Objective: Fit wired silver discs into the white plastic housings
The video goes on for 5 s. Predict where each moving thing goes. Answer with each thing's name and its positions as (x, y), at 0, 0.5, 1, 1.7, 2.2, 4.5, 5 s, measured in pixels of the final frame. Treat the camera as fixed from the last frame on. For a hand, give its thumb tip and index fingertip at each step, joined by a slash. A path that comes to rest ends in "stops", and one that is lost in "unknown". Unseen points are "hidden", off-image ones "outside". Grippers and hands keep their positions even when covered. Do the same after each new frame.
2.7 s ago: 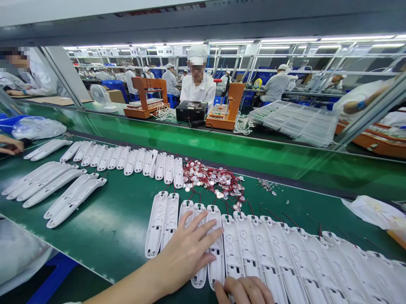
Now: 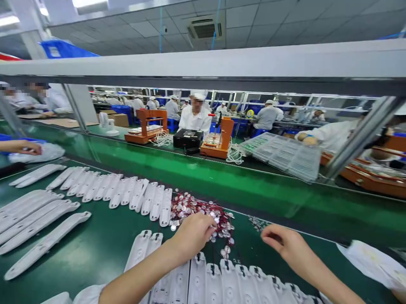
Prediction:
left hand: (212, 229)/(217, 230) (231, 256)/(236, 259) (225, 238)/(233, 235) outside outside/(182, 300) outside outside
right hand: (265, 235)/(263, 240) (262, 247)/(259, 253) (279, 260)/(277, 269) outside outside unknown

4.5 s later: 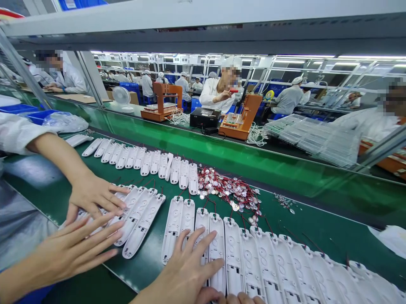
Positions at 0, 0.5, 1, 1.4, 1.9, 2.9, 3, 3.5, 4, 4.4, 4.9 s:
small metal spring contact: hidden hidden hidden hidden hidden (322, 201) (322, 198) (316, 202) (309, 205) (303, 207) (296, 210)
left hand: (206, 284)/(224, 260) (200, 279)/(223, 261) (205, 265)/(229, 251) (271, 199)/(274, 200) (278, 201)/(280, 201) (345, 199)/(314, 200) (346, 199)/(313, 198) (308, 196)/(313, 197) (275, 198)/(280, 199) (275, 196)/(280, 200) (309, 204)/(293, 208)

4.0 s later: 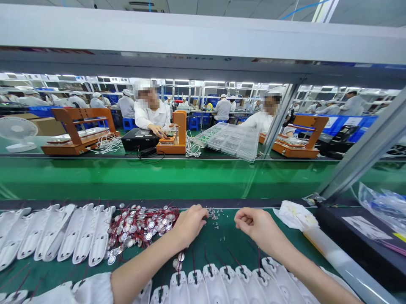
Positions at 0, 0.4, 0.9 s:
small metal spring contact: (211, 229) (207, 234) (202, 240)
left hand: (202, 219)/(207, 217) (201, 217)/(206, 219) (208, 229)/(203, 235)
right hand: (239, 221)/(236, 225) (225, 232)/(223, 233) (212, 227)/(210, 227)

